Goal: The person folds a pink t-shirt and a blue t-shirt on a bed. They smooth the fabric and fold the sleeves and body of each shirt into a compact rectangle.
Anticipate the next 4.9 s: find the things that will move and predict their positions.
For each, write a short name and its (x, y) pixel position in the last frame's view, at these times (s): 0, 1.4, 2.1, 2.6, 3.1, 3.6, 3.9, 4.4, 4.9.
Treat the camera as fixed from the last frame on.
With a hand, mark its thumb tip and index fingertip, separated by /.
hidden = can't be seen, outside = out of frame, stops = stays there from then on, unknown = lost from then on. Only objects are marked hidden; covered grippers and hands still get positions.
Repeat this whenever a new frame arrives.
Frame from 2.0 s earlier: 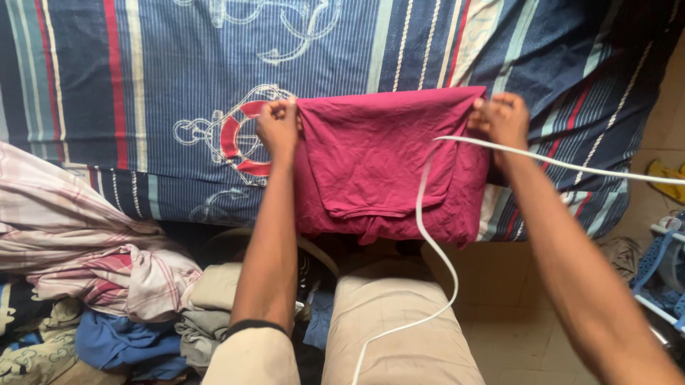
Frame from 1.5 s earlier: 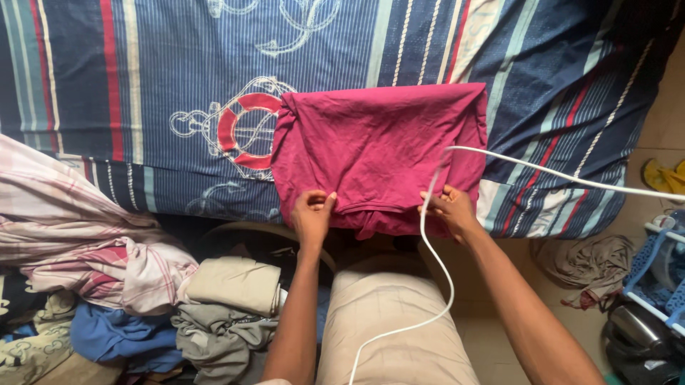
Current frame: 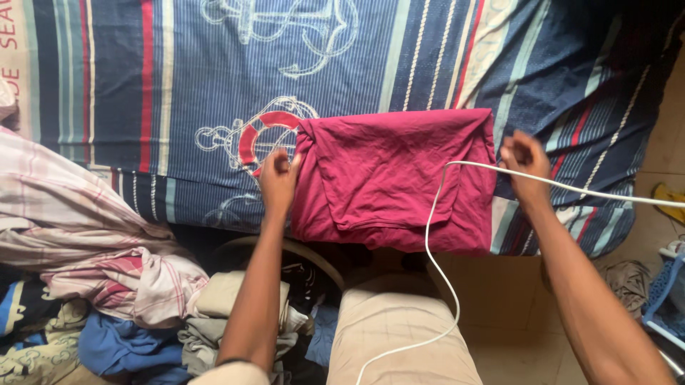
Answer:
pink t-shirt: (393, 180) (393, 180) (393, 180) (393, 180) (414, 138) (407, 126) (408, 131) (411, 123) (413, 118)
left hand: (299, 159)/(285, 155) (314, 205)/(284, 186) (420, 366)/(414, 334) (378, 303)/(374, 283) (327, 197)/(299, 188) (307, 197)/(296, 198) (308, 183)/(289, 174) (331, 57)/(311, 24) (335, 35)/(321, 15)
right hand: (502, 152)/(512, 138) (544, 135)/(543, 127) outside (581, 278)/(562, 265) (502, 201)/(517, 189) (508, 198)/(519, 194) (518, 185)/(531, 171) (498, 55)/(525, 11) (497, 44)/(502, 22)

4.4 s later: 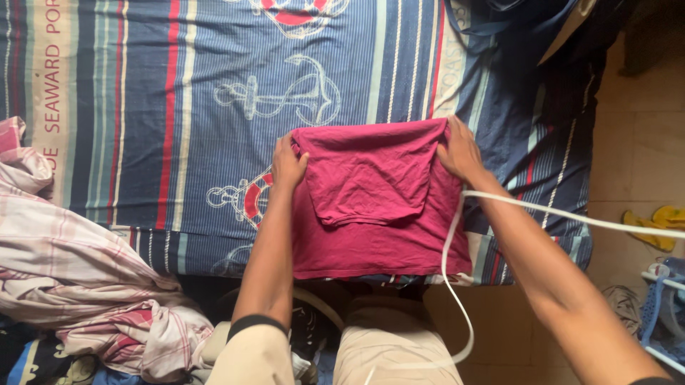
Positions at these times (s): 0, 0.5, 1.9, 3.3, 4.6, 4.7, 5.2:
left hand: (308, 155)/(290, 132) (310, 138)/(298, 125) (309, 240)/(290, 231) (383, 188)/(354, 168) (324, 205)/(306, 184) (324, 204)/(306, 183) (330, 201)/(313, 178)
right hand: (440, 147)/(454, 116) (436, 140)/(438, 124) (456, 228)/(474, 214) (428, 196)/(452, 168) (333, 212)/(336, 182) (355, 206)/(362, 175) (415, 193)/(440, 164)

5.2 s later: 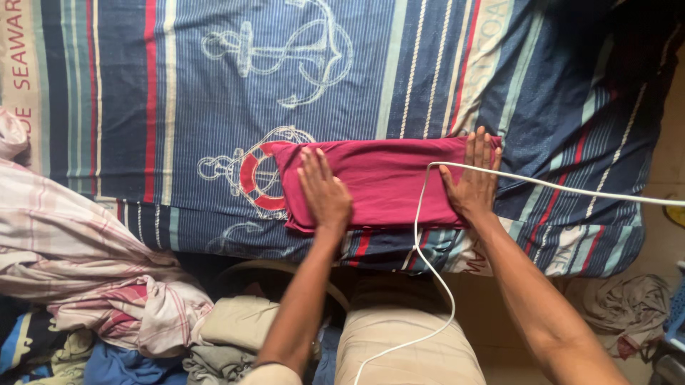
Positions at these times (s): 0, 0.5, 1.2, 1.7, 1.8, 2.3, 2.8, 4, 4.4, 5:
pink t-shirt: (387, 184) (387, 184) (387, 184) (387, 184) (387, 184) (387, 184) (387, 184) (395, 179) (417, 166) (407, 177)
left hand: (341, 174)/(321, 147) (405, 176)/(383, 143) (307, 174)/(274, 153) (318, 172)/(286, 154) (345, 171)/(319, 148) (390, 181)/(372, 148) (330, 175)/(302, 151) (404, 156)/(391, 152) (422, 144)/(419, 155) (362, 161)/(373, 158)
right hand: (441, 167)/(474, 134) (442, 166)/(475, 133) (322, 205)/(320, 168) (441, 175)/(470, 138) (442, 173)/(472, 138) (441, 174)/(470, 138) (450, 170)/(483, 136) (403, 225)/(395, 221) (429, 221)/(414, 201) (482, 192)/(432, 181)

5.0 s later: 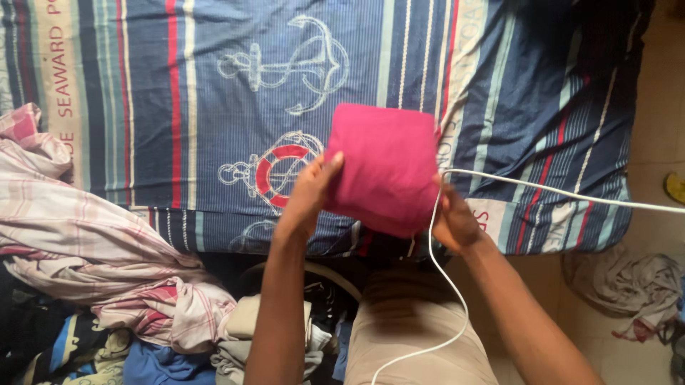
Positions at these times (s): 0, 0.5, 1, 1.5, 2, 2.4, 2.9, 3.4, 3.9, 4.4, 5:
pink t-shirt: (382, 168) (395, 90) (378, 133) (388, 207) (381, 193) (382, 184) (384, 181) (381, 177) (388, 182) (394, 208) (200, 156)
left hand: (339, 154)/(351, 153) (327, 101)/(340, 122) (352, 191)/(347, 192) (366, 262)/(359, 257) (348, 210)/(340, 204) (346, 180)/(333, 176) (393, 197)/(368, 168) (390, 203)/(368, 166) (364, 192)/(333, 182) (355, 221)/(353, 215) (148, 199)/(145, 197)
right hand: (445, 175)/(407, 171) (443, 97)/(427, 108) (419, 186)/(427, 184) (431, 251)/(432, 251) (430, 188)/(431, 191) (409, 173)/(420, 161) (417, 164)/(426, 154) (384, 194)/(379, 163) (400, 191)/(409, 155) (409, 201)/(408, 205) (164, 140)/(166, 126)

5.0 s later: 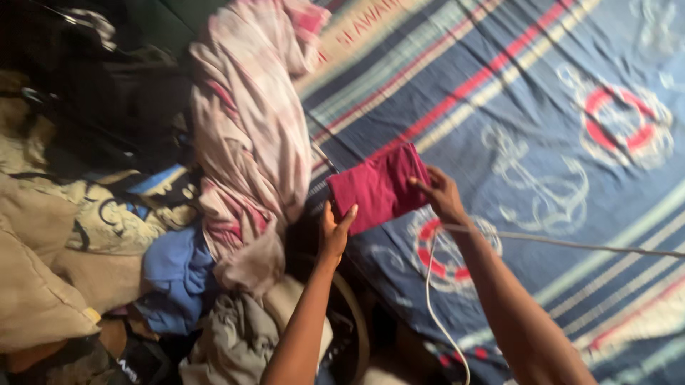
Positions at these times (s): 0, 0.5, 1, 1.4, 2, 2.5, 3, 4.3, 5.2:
pink t-shirt: (380, 188) (471, 316) stops
left hand: (358, 209)/(345, 196) (345, 247)/(333, 223) outside/(353, 382) outside outside outside outside outside unknown
right hand: (414, 183)/(417, 170) (417, 262)/(415, 227) outside/(419, 376) outside outside outside outside outside outside

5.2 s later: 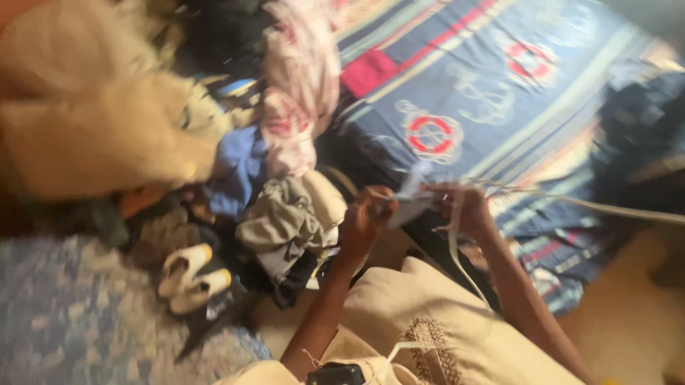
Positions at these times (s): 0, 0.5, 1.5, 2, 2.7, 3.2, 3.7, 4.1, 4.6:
light blue t-shirt: (411, 197) (523, 211) (663, 133) (492, 198) (627, 139) (558, 184) (487, 212) (498, 203) (500, 199)
left hand: (395, 206)/(387, 201) (467, 226)/(465, 197) (482, 20)/(494, 13) (376, 198)/(379, 195) (534, 33)/(537, 30) (426, 135)/(426, 122) (388, 200)/(389, 192) (410, 170)/(405, 168) (404, 145)/(400, 156)
right hand: (433, 217)/(424, 192) (630, 188)/(639, 178) outside (580, 323)/(580, 309) outside (660, 338)/(670, 328) (520, 322)/(523, 320) (560, 301)/(566, 300) (573, 317)/(579, 317)

